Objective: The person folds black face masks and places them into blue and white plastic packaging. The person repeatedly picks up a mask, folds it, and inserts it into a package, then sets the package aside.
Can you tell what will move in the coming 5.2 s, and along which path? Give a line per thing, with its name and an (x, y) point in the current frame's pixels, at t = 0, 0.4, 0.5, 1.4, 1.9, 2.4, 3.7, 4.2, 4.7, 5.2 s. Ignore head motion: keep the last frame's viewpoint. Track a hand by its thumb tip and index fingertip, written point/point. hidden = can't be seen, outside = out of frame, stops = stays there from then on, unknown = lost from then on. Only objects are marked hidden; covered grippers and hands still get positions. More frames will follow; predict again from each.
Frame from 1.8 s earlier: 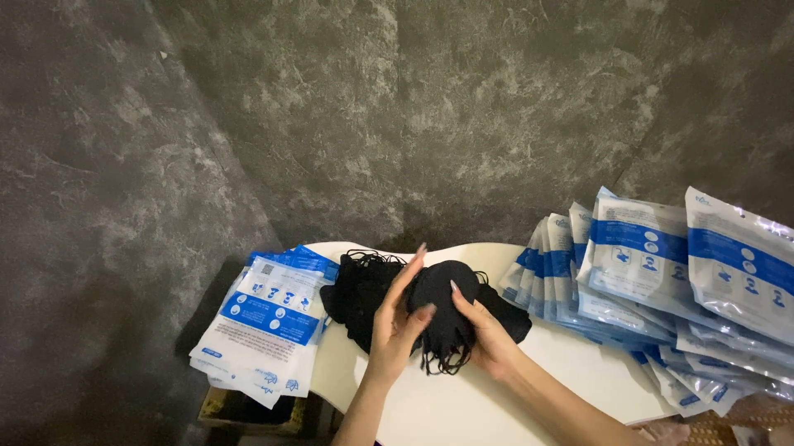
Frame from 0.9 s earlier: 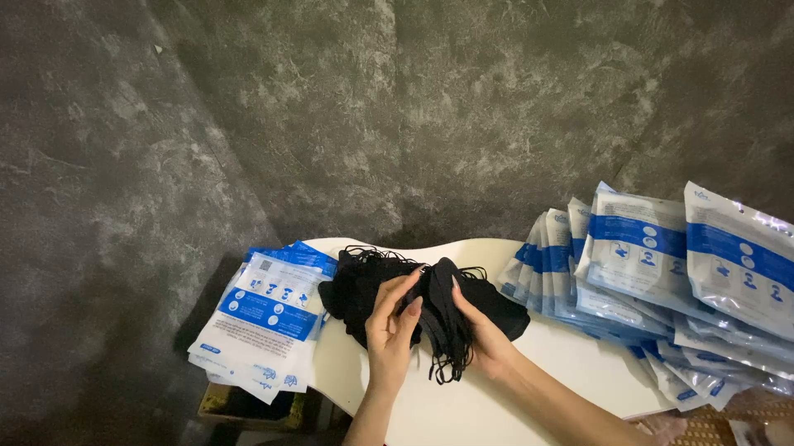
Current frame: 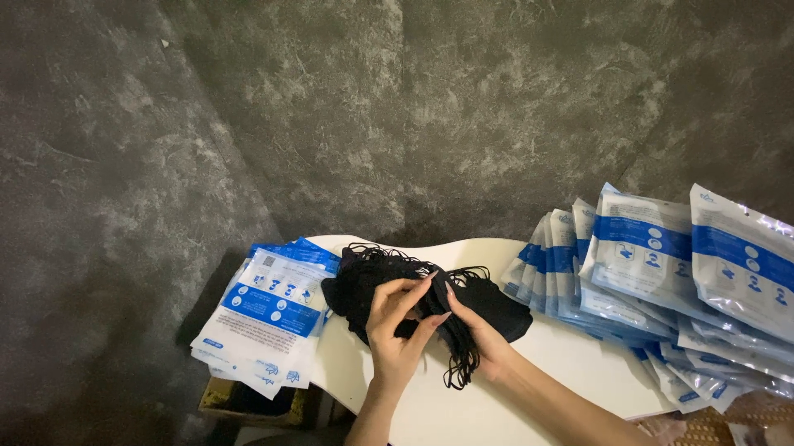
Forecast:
stack of black face masks: (444, 315) (445, 315) (445, 315) (453, 310) (424, 268) (431, 277) (428, 279) (431, 281) stops
left hand: (439, 312)/(427, 282) (440, 313)/(427, 282) (441, 316)/(427, 281) (429, 296)/(423, 274) (408, 254)/(406, 240) (416, 266)/(415, 251) (401, 269)/(405, 255) (407, 269)/(413, 250) stops
right hand: (447, 296)/(427, 293) (447, 295)/(424, 287) (448, 296)/(425, 284) (456, 292)/(450, 256) (473, 345)/(465, 303) (488, 341)/(477, 324) (490, 356)/(479, 315) (494, 350)/(480, 325) (494, 357)/(481, 328) (493, 364)/(482, 329)

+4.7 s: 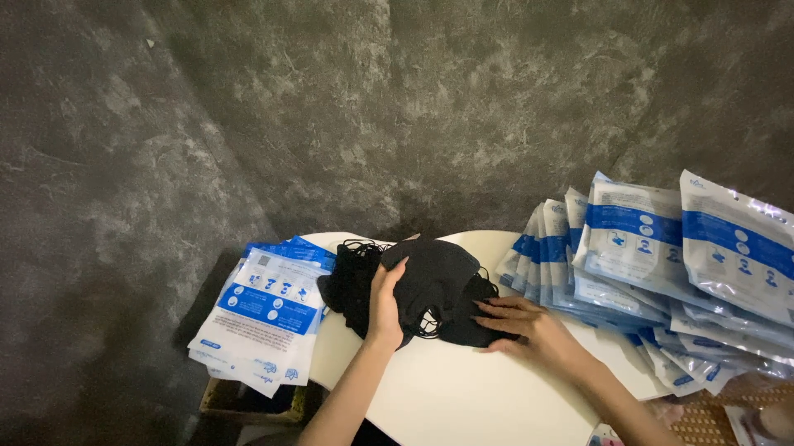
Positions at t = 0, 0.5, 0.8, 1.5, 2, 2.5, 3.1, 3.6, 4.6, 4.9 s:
black face mask: (479, 317) (478, 322) (479, 324) (450, 287) hidden hidden hidden hidden hidden hidden
black face mask: hidden hidden hidden (482, 330) (482, 330) (482, 330) (480, 331) (455, 294) hidden hidden
left hand: (402, 265)/(407, 250) (405, 265)/(411, 248) (405, 265)/(411, 248) (423, 270)/(432, 242) (401, 261)/(398, 246) (397, 259)/(399, 246) (397, 259)/(396, 245) (419, 267)/(422, 247) (406, 261)/(407, 249) (406, 261)/(408, 251)
right hand: (490, 348)/(477, 320) (489, 355)/(478, 321) (490, 350)/(479, 326) (458, 266)/(473, 271) (488, 300)/(487, 283) (489, 357)/(476, 324) (496, 348)/(498, 339) (467, 274)/(480, 276) (489, 353)/(478, 324) (494, 353)/(487, 330)

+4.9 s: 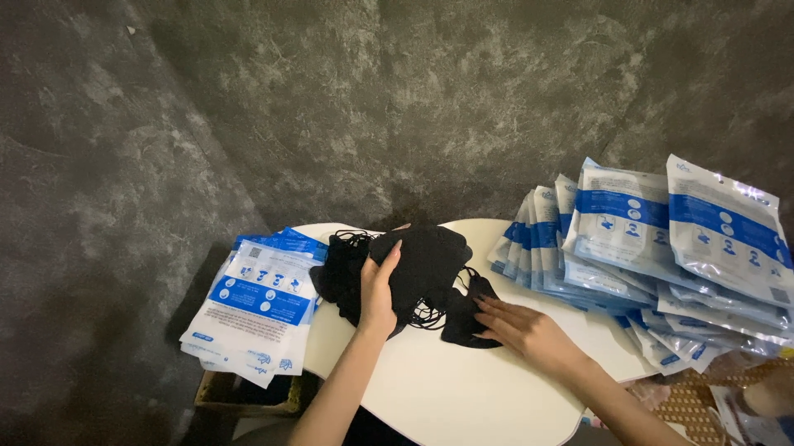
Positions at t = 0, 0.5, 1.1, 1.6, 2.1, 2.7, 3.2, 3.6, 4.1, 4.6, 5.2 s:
stack of black face masks: (422, 263) (423, 263) (424, 263) (423, 277) (414, 260) (417, 260) (429, 280) (434, 259) (438, 280) (441, 277) (466, 252)
black face mask: (475, 320) (474, 317) (482, 311) (438, 275) hidden hidden hidden hidden hidden hidden hidden
black face mask: hidden hidden hidden (488, 326) (483, 324) (490, 326) (440, 276) hidden hidden hidden hidden
left hand: (398, 249)/(399, 240) (398, 251)/(400, 239) (408, 244)/(407, 225) (403, 247)/(410, 230) (392, 250)/(390, 233) (398, 248)/(393, 226) (413, 253)/(416, 227) (422, 244)/(410, 217) (450, 257)/(441, 226) (445, 249)/(432, 252) (414, 347)/(403, 278)
right hand: (485, 338)/(479, 316) (482, 349)/(468, 322) (482, 290)/(484, 296) (436, 245)/(456, 250) (486, 341)/(485, 304) (507, 323)/(501, 311) (438, 248)/(457, 254) (446, 239)/(447, 229) (445, 244)/(432, 257) (457, 243)/(437, 258) (473, 242)/(466, 229)

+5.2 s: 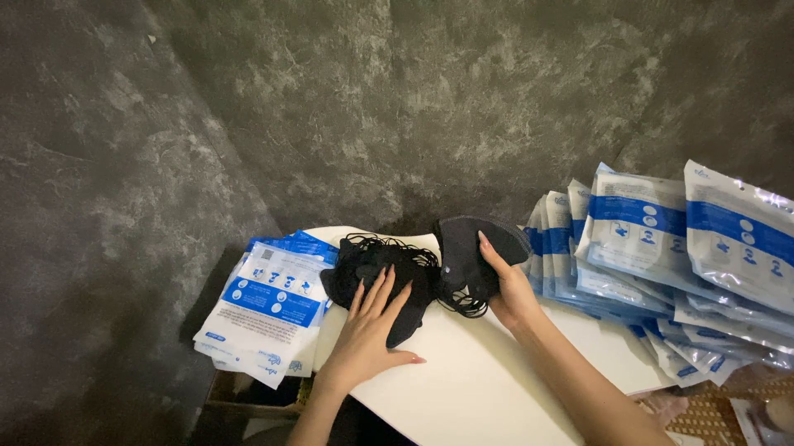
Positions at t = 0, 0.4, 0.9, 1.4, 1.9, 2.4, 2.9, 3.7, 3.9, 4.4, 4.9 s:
stack of black face masks: (475, 256) (475, 258) (478, 261) (475, 260) (470, 265) (462, 274) (455, 260) (440, 277) (441, 280) (442, 257) (454, 253)
black face mask: (388, 294) (394, 296) (475, 272) (475, 268) hidden hidden hidden hidden hidden hidden hidden
left hand: (422, 351)/(411, 281) (409, 331)/(412, 292) (447, 250)/(439, 256) (452, 234)/(439, 236) (462, 251)/(431, 199) (469, 259)/(459, 219) (432, 230)/(442, 222) (447, 243)/(459, 223) (451, 247)/(461, 224) (421, 224)/(411, 204) (431, 229)/(423, 205)
right hand: (483, 246)/(475, 233) (480, 247)/(472, 234) (478, 248)/(484, 228) (525, 236)/(482, 237) (475, 243)/(477, 237) (466, 244)/(459, 244) (453, 283)/(488, 222) (420, 282)/(434, 228) (422, 273)/(428, 249) (436, 249)/(431, 226) (454, 243)/(449, 234)

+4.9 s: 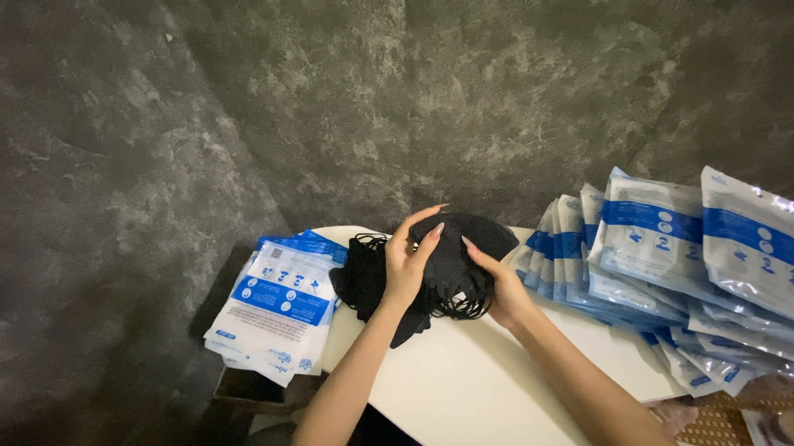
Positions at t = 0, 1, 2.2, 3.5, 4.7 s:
stack of black face masks: (463, 254) (465, 256) (471, 252) (467, 269) (474, 293)
blue and white plastic pouch: (275, 310) (277, 311) (405, 233) (391, 221) (412, 227)
left hand: (441, 229)/(433, 205) (327, 319)/(280, 269) (384, 237)/(399, 227) (408, 204)/(409, 204) (427, 256)/(398, 194)
right hand: (463, 244)/(458, 234) (467, 243)/(462, 232) (478, 240)/(477, 230) (451, 273)/(440, 239) (481, 288)/(487, 259)

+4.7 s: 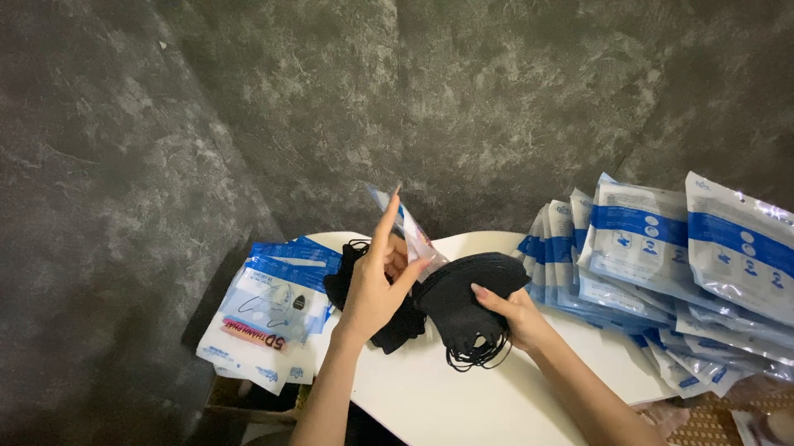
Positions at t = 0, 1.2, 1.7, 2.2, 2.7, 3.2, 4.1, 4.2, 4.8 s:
stack of black face masks: (469, 297) (478, 281) (485, 271) (497, 262) (504, 259) (461, 284) (463, 284) (463, 285) (459, 296)
blue and white plastic pouch: (407, 232) (427, 236) (432, 217) (437, 214) (441, 188) (393, 222) (401, 259) (402, 257) (428, 264)
left hand: (422, 261)/(393, 200) (426, 244)/(441, 230) (439, 238)/(453, 232) (457, 234)/(479, 228) (430, 247)/(383, 223) (432, 246)/(405, 227) (437, 288)/(420, 268) (438, 290)/(419, 270) (457, 311)/(437, 281)
right hand: (476, 292)/(481, 263) (476, 267)/(478, 247) (480, 257)/(482, 238) (487, 253)/(483, 236) (502, 238)/(503, 227) (469, 278)/(470, 270) (481, 293)/(488, 302) (480, 295)/(485, 308) (483, 292)/(485, 301)

